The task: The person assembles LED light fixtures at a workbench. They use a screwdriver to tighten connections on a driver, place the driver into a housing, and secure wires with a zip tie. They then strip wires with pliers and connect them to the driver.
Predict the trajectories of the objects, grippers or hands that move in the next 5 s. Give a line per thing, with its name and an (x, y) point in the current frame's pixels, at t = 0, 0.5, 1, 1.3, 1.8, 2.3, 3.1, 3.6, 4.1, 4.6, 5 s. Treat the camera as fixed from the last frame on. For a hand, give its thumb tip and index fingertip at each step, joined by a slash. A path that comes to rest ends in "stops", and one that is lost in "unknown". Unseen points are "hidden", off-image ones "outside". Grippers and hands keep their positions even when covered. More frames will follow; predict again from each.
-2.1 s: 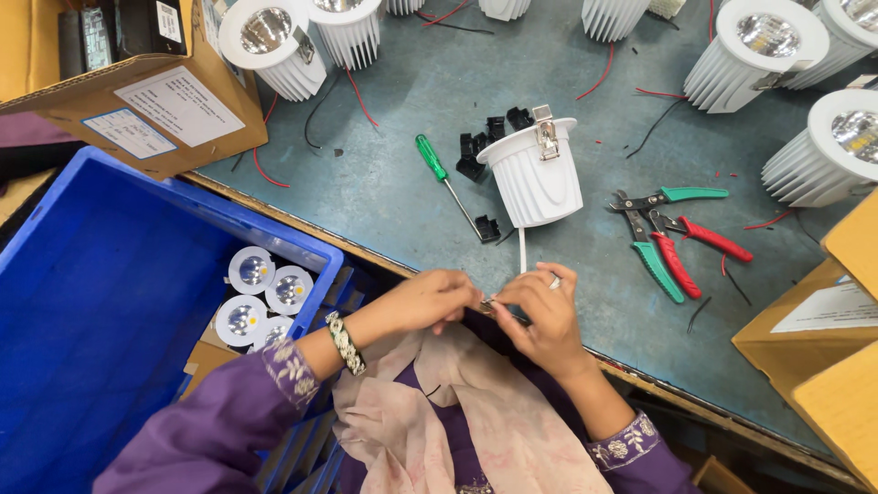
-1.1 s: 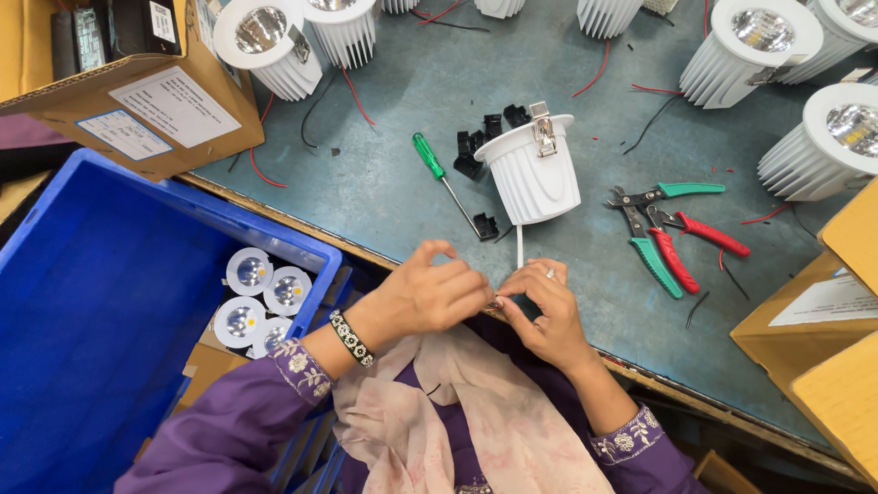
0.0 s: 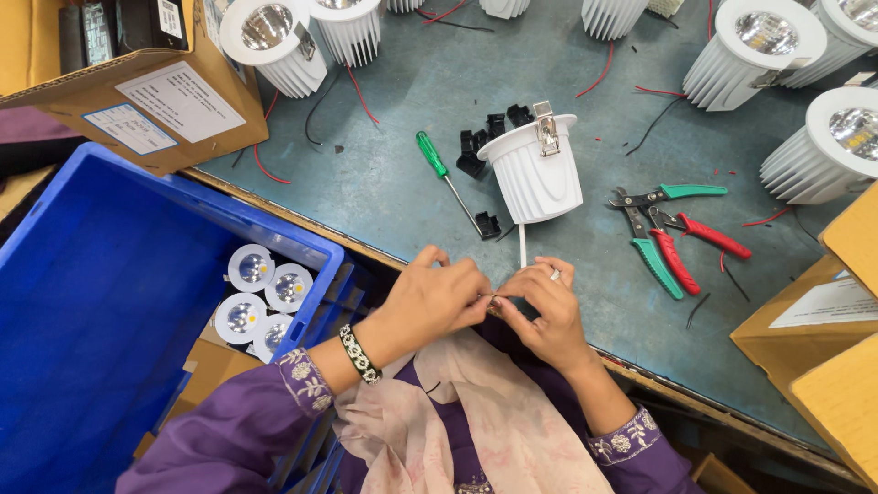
left hand: (482, 299)/(476, 292) (477, 303)/(466, 293) (481, 301)/(473, 293) (484, 301)/(476, 294) (473, 286)/(465, 294) (480, 303)/(478, 291) (471, 289)/(458, 291) (483, 307)/(470, 300) outside (171, 62)/(132, 38) (203, 60)/(136, 7)

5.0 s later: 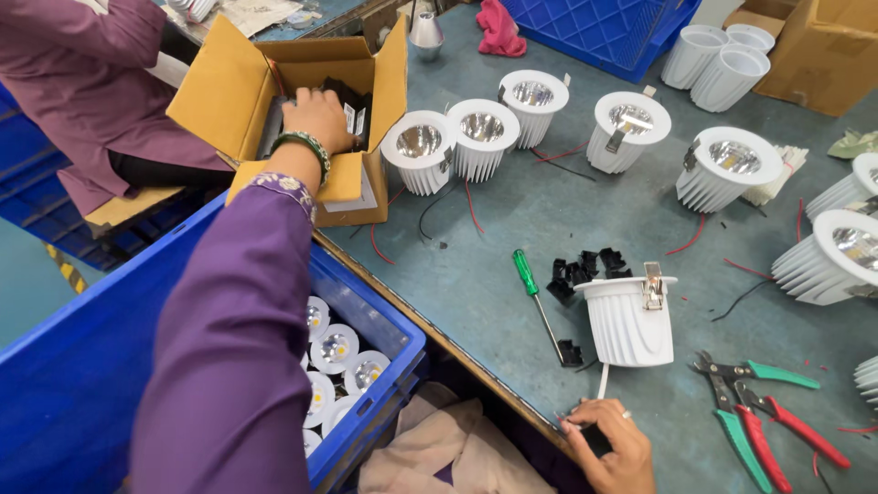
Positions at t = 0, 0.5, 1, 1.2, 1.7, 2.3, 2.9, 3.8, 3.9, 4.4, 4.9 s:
green-handled screwdriver: (535, 295) (535, 295) (535, 295) (535, 295) (535, 295) (533, 286) (534, 259) (547, 346) (548, 352) (552, 354) (557, 356)
black rectangular LED driver: hidden (336, 109) (414, 122) (505, 347) (509, 349) (521, 353) stops
white light-fixture cable with wire ends: (601, 397) (603, 399) (605, 389) (610, 388) (616, 385) (617, 382) (621, 382) (617, 386) (617, 386) (616, 388) (607, 380)
left hand: (358, 142)/(326, 96) (350, 107)/(315, 77) (438, 161)/(444, 145) (507, 366)/(545, 377) (520, 388)/(546, 364) (537, 282)/(512, 276) (528, 228)/(524, 230) (555, 339)/(542, 319) (558, 343)/(543, 322) (562, 349)/(547, 326) (577, 362)/(557, 335)
right hand: (567, 426)/(575, 420) (564, 424)/(575, 423) (576, 414)/(581, 412) (580, 412)/(586, 410) (582, 404)/(585, 403) (593, 394)/(597, 393) (596, 396)/(600, 395) (593, 399)/(598, 398) (593, 398)/(597, 398) (591, 399)/(595, 398) (573, 393)/(576, 392)

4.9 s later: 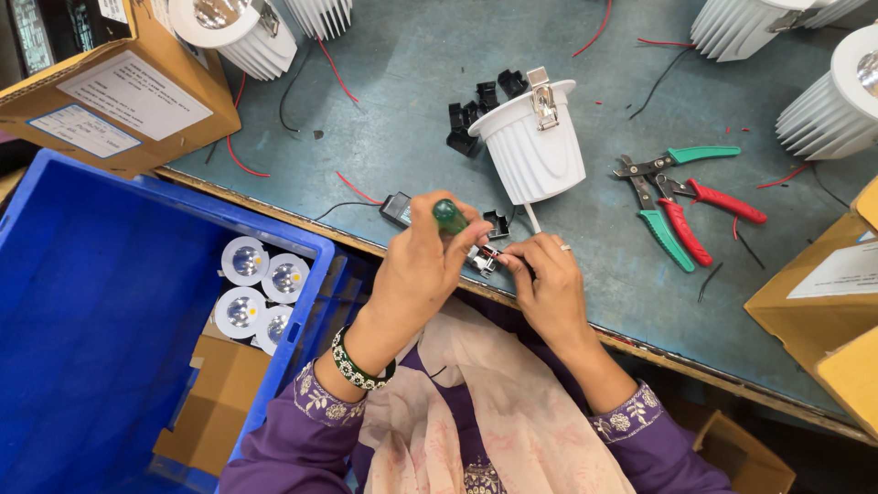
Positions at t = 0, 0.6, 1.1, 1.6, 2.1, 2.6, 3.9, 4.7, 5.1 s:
left hand: (483, 229)/(451, 206) (482, 229)/(451, 206) (482, 233)/(450, 207) (480, 233)/(449, 208) (480, 234)/(451, 208) (481, 237)/(451, 209) (462, 225)/(439, 207) (483, 238)/(453, 212) (485, 236)/(453, 210)

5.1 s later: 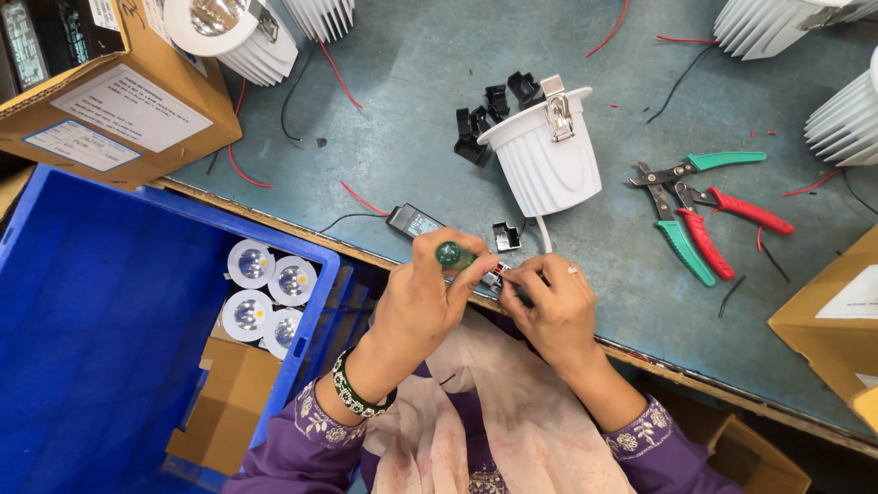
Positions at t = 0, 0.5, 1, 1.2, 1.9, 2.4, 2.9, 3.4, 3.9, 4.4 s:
green-handled screwdriver: (466, 263) (463, 262) (464, 263) (465, 263) (466, 263) (465, 263) (467, 264) (464, 266) (421, 248) (436, 258)
white light-fixture cable with wire ends: (547, 248) (547, 247) (543, 247) (541, 246) (529, 246) (538, 242) stops
left hand: (489, 261)/(455, 236) (489, 262)/(456, 236) (491, 264)/(459, 237) (492, 265)/(458, 238) (492, 265)/(460, 237) (493, 264)/(459, 239) (497, 268)/(463, 245) (494, 268)/(460, 241) (436, 243)/(409, 226) (455, 256)/(427, 236)

